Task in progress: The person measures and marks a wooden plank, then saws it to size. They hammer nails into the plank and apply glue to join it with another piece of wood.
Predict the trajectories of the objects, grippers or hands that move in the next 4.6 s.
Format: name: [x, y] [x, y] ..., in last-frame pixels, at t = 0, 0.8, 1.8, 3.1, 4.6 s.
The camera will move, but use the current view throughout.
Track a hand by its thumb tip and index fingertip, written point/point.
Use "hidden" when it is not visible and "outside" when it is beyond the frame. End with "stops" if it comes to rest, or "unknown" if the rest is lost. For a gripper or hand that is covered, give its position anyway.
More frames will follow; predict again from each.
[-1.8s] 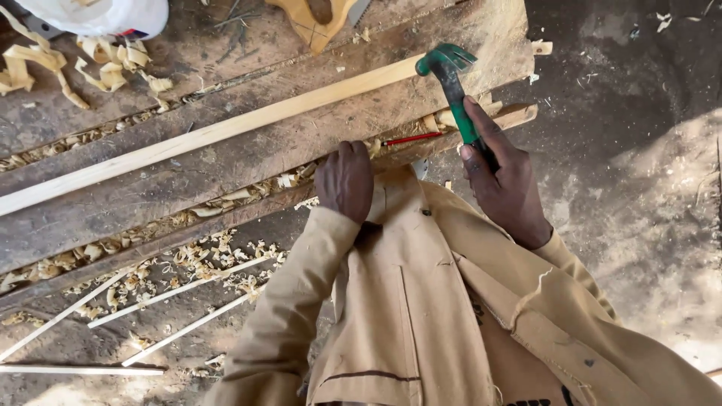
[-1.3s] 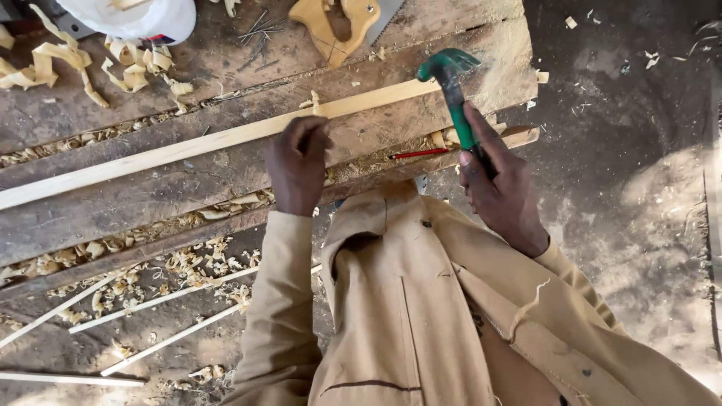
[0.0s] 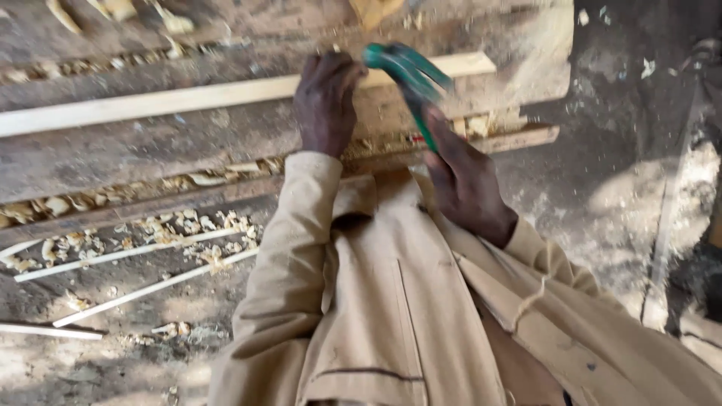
green claw hammer: [420, 111] [499, 104] [465, 111] [498, 116] [330, 123]
long thin wooden strip: [214, 95] [197, 104] [197, 104] [256, 93] [187, 109]
left hand: [356, 74]/[360, 79] [411, 58]/[422, 47] [285, 59]/[283, 48] [401, 70]/[404, 72] [258, 83]/[269, 92]
right hand: [434, 157]/[438, 113] [499, 148]/[517, 95] [466, 155]/[484, 101] [481, 149]/[477, 148] [344, 153]/[328, 108]

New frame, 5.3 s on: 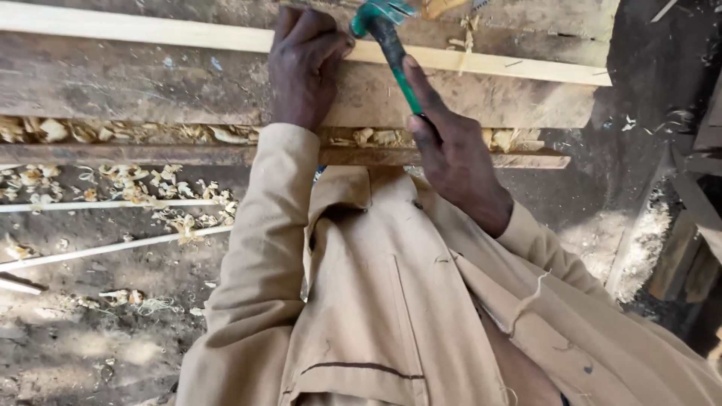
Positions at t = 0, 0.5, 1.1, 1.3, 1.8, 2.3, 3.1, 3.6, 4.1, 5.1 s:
green claw hammer: [404, 81] [472, 81] [539, 95] [522, 92] [370, 95] [261, 82] [272, 82] [417, 80] [429, 80] [161, 77]
long thin wooden strip: [248, 39] [254, 42] [359, 43] [359, 43] [277, 43] [259, 46] [300, 48] [348, 34] [348, 34] [230, 39]
left hand: [347, 31]/[347, 47] [354, 61]/[361, 50] outside [330, 4]/outside [201, 14]/[217, 14] [181, 32]/[212, 35] [212, 29]/[223, 40] [313, 23]/outside outside [84, 17]/[123, 23]
right hand: [410, 126]/[411, 71] [469, 129]/[479, 73] [527, 136]/[553, 86] [510, 133]/[536, 79] [390, 141]/[388, 74] [293, 122]/[264, 64] [304, 120]/[286, 63] [420, 123]/[431, 73] [426, 123]/[444, 76] [199, 113]/[162, 51]

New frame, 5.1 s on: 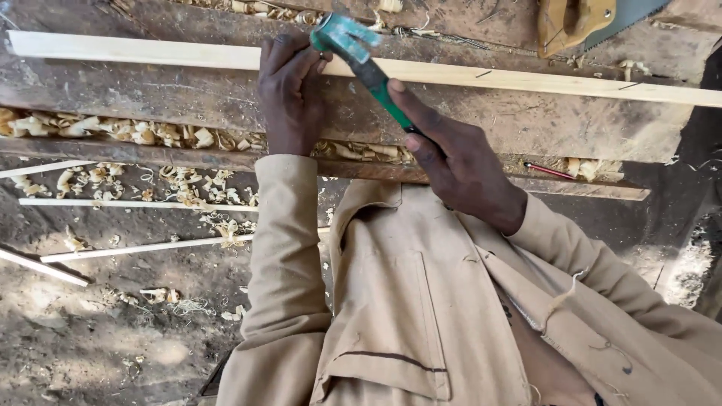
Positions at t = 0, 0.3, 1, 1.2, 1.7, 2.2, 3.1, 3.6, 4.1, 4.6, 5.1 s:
green claw hammer: [389, 104] [408, 104] [503, 112] [566, 118] [486, 108] [471, 107] [658, 127] [498, 130] [294, 125] [247, 112] [330, 108]
long thin wooden strip: [417, 72] [377, 67] [463, 69] [499, 75] [496, 79] [483, 77] [504, 78] [504, 78] [501, 72] [483, 76] [506, 78]
left hand: [316, 50]/[328, 54] [312, 56]/[325, 59] [361, 61]/[362, 64] [409, 75]/[398, 63] [406, 77]/[420, 59] [416, 80]/[425, 69] [505, 27]/[503, 21] [253, 56]/[256, 57] [194, 49]/[213, 51] [211, 70]/[224, 73] [235, 46]/[238, 54]
right hand: [411, 135]/[400, 83] [416, 140]/[421, 89] [505, 156]/[504, 109] [564, 158]/[575, 115] [501, 154]/[503, 102] [490, 149]/[492, 99] [647, 175]/[661, 128] [511, 172]/[516, 114] [319, 171]/[310, 108] [290, 161]/[269, 107] [356, 141]/[342, 83]

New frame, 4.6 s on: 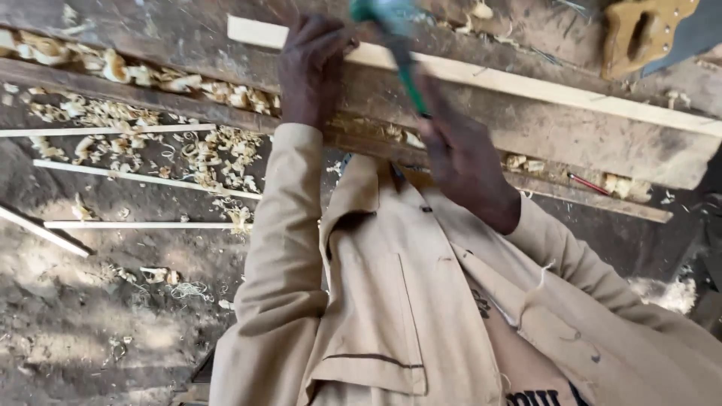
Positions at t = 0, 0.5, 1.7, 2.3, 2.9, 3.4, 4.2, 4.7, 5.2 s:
green claw hammer: [411, 81] [447, 97] [571, 118] [628, 150] [538, 113] [403, 97] [313, 56] [309, 57] outside
long thin wooden strip: [541, 91] [566, 95] [555, 102] [555, 102] [555, 102] [533, 89] [534, 86] [537, 86] [553, 87]
left hand: [351, 46]/[354, 51] [377, 28]/[374, 36] [490, 23]/[499, 19] [566, 16]/[578, 33] [354, 39]/[369, 22] [228, 35]/[237, 30] [229, 33]/[239, 40] [238, 40]/[244, 42] [230, 57]/[220, 6]
right hand: [431, 131]/[440, 78] [485, 122]/[484, 69] [593, 150]/[615, 109] [649, 179]/[678, 146] [550, 149]/[562, 103] [413, 146]/[409, 91] [306, 103]/[285, 46] [319, 101]/[297, 50] [393, 10]/outside

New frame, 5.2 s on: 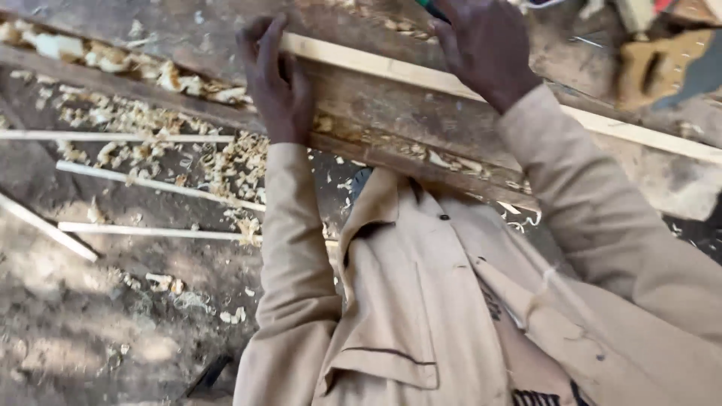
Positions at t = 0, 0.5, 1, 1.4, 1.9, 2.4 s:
green claw hammer: [429, 6] outside stops
long thin wooden strip: [570, 116] [556, 136] [512, 123] [509, 115] [503, 117] [510, 116]
left hand: [287, 70]/[287, 24] [301, 47]/[306, 41] [245, 73]/[242, 53] [260, 49]/[239, 26] [264, 44]/[249, 28] [261, 45]/[242, 24]
right hand: [436, 36]/[431, 9] [530, 122]/[523, 86] outside outside outside outside

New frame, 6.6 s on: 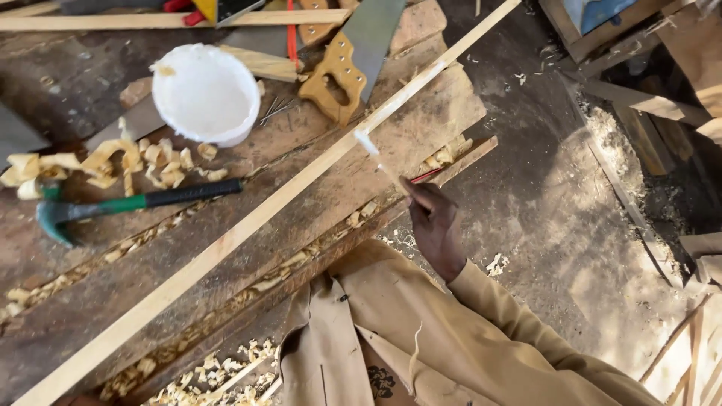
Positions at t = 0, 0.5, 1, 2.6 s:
long thin wooden strip: hidden [289, 205] [256, 233] [277, 214]
wooden glue spreader stick: [415, 196] [384, 258] [385, 199] [328, 137]
right hand: [410, 201]/[399, 181] [391, 253]/[376, 237] [373, 189]/[355, 170] [301, 139]/[293, 125]

